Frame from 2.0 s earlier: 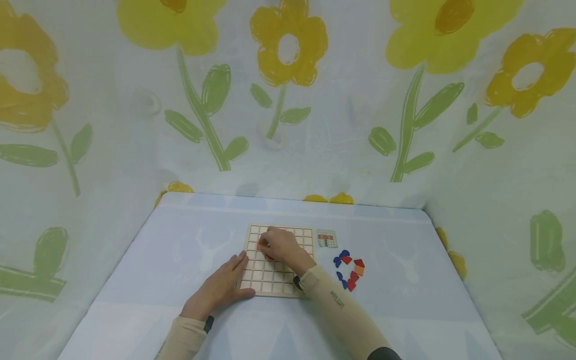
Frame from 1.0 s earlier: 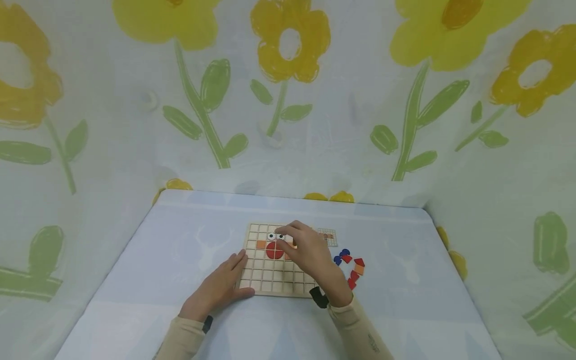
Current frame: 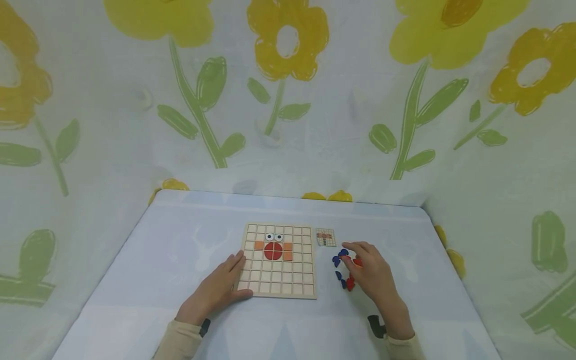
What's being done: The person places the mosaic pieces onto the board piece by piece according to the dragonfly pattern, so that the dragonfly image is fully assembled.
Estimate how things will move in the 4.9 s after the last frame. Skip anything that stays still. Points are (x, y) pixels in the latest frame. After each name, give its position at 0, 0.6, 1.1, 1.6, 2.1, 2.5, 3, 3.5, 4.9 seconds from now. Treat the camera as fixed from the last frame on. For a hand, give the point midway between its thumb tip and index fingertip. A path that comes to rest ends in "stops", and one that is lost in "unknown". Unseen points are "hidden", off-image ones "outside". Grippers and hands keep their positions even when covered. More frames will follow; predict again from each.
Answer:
orange square tile: (358, 270) (358, 270) (357, 269) (357, 269) (356, 269) (359, 264) (342, 255) (314, 261) (265, 247)
right hand: (342, 254) (356, 269) (358, 275) (356, 273) (356, 272) (358, 267) (339, 259) (311, 264) (259, 249)

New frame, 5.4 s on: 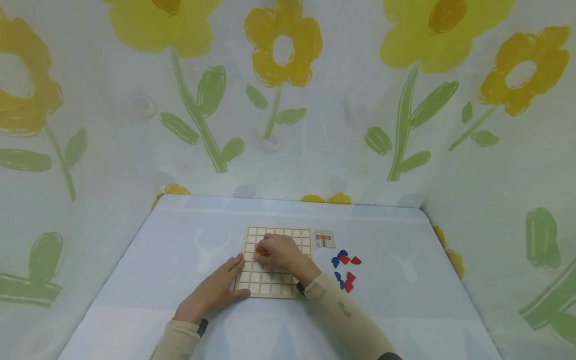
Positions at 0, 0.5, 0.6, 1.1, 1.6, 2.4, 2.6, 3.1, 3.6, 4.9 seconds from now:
right hand: (256, 256) (254, 258) (254, 258) (254, 259) (255, 259) (272, 251) (286, 251) (324, 257) (343, 262) (341, 265)

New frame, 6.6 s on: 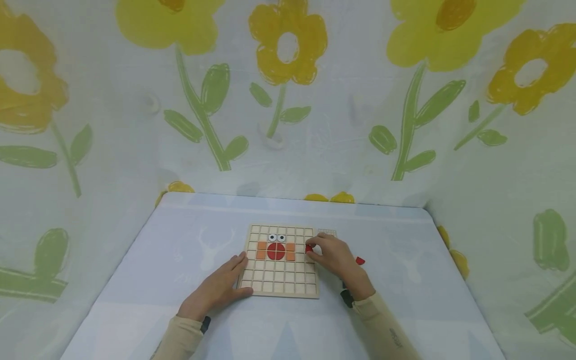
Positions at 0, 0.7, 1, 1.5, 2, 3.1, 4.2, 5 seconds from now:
right hand: (305, 252) (296, 248) (295, 249) (295, 249) (294, 250) (314, 253) (359, 265) (356, 266)

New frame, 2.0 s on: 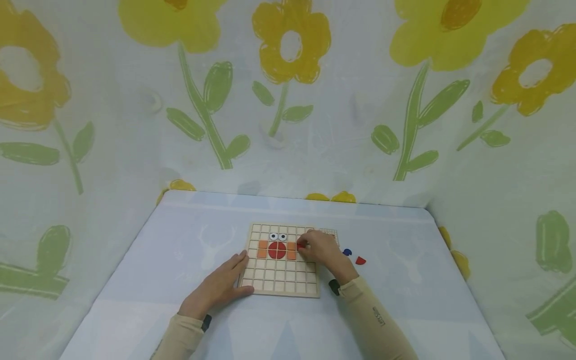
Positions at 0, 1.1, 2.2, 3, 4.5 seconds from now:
right hand: (295, 249) (315, 252) (360, 265) (357, 265) (355, 264)

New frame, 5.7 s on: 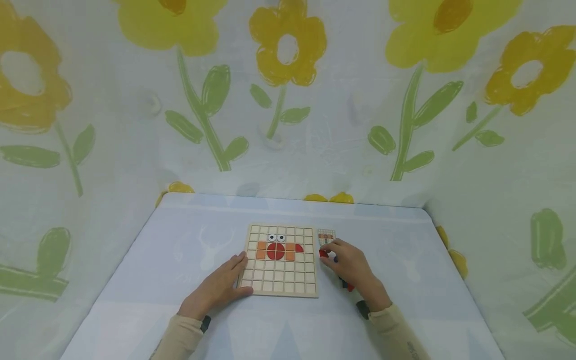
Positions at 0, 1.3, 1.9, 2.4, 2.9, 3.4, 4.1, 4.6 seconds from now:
red quarter-circle tile: (324, 254) (300, 255) stops
right hand: (320, 258) (296, 259) (295, 260) (296, 261) (309, 260) (346, 259) (351, 281) (352, 282)

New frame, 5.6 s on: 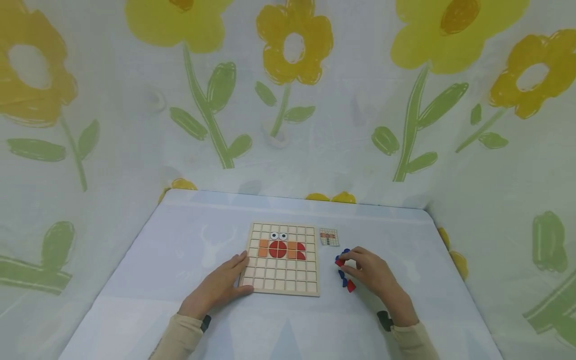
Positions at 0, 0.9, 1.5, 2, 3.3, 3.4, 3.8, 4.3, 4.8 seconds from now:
red quarter-circle tile: (340, 262) (294, 247) (270, 240) (259, 239) (253, 244) stops
right hand: (339, 268) (293, 250) (268, 242) (255, 244) (251, 245) (251, 245) (252, 243) (255, 243) (277, 240)

